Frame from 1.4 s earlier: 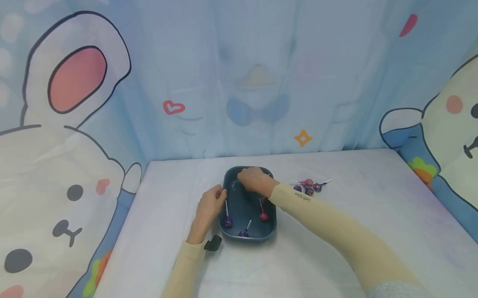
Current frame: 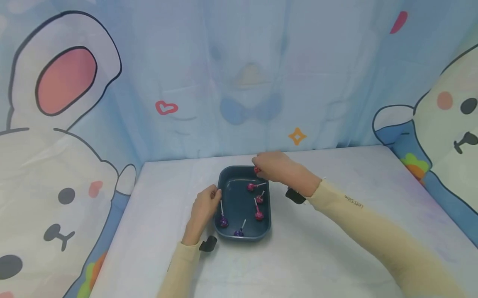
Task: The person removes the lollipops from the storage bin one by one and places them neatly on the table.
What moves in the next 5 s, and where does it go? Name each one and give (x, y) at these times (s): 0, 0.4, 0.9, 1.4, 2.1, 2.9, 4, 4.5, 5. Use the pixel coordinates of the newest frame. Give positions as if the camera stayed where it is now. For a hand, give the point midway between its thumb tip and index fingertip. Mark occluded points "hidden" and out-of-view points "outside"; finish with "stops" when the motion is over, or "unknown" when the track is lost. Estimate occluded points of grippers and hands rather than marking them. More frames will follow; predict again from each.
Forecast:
red lollipop: (257, 171) (278, 165) (294, 166) (300, 171) stops
right hand: (272, 173) (292, 170) (309, 169) (314, 172) (317, 173) (304, 161) (269, 173) (262, 183) (263, 185)

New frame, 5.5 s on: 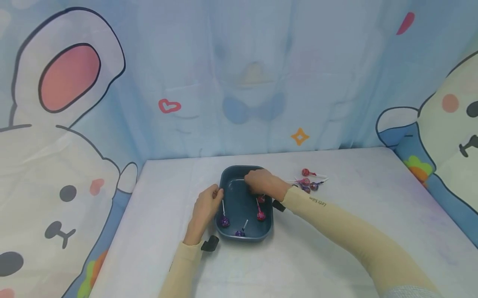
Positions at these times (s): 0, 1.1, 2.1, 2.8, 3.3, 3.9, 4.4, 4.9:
pink lollipop: hidden (253, 179) (271, 170) (286, 173) (287, 174) hidden hidden hidden
right hand: (265, 186) (268, 181) (285, 174) (298, 175) (299, 176) (295, 170) (286, 167) (274, 169)

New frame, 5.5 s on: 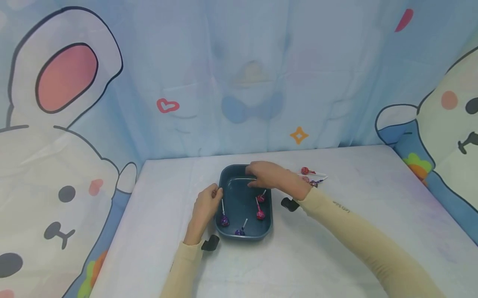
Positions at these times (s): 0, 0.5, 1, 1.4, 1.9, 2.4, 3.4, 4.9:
pink lollipop: (261, 198) hidden hidden hidden hidden hidden (257, 188) (300, 185)
right hand: (262, 180) (266, 192) (270, 196) (270, 197) (269, 197) (266, 194) (269, 190) (310, 188)

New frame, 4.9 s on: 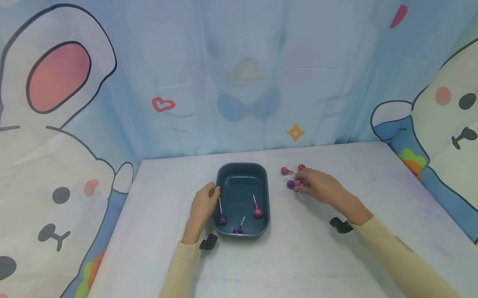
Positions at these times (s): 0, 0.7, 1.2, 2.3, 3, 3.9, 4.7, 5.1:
pink lollipop: (297, 183) (319, 181) (323, 185) hidden hidden (323, 186) stops
right hand: (307, 185) (329, 184) (332, 187) (318, 174) (292, 178) (262, 197) (250, 225) (249, 228)

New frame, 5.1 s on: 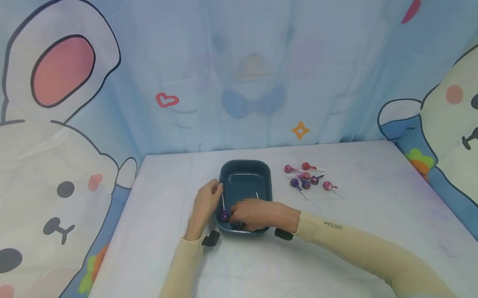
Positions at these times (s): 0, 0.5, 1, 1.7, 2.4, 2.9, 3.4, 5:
purple lollipop: (237, 225) (235, 215) (245, 206) (267, 194) (300, 189) (320, 191) (320, 193) hidden
right hand: (251, 226) (248, 213) (256, 206) (278, 197) (311, 190) (329, 191) (330, 193) (283, 183)

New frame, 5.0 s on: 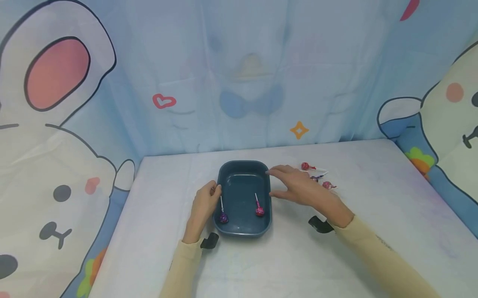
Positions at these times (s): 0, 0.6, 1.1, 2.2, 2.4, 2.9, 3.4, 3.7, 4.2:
purple lollipop: (223, 218) (223, 218) (223, 218) (224, 213) (224, 213) (235, 206) (248, 197) (255, 192) (275, 179)
right hand: (281, 184) (257, 198) (244, 208) (237, 216) (237, 216) (247, 210) (259, 201) (267, 195) (286, 184)

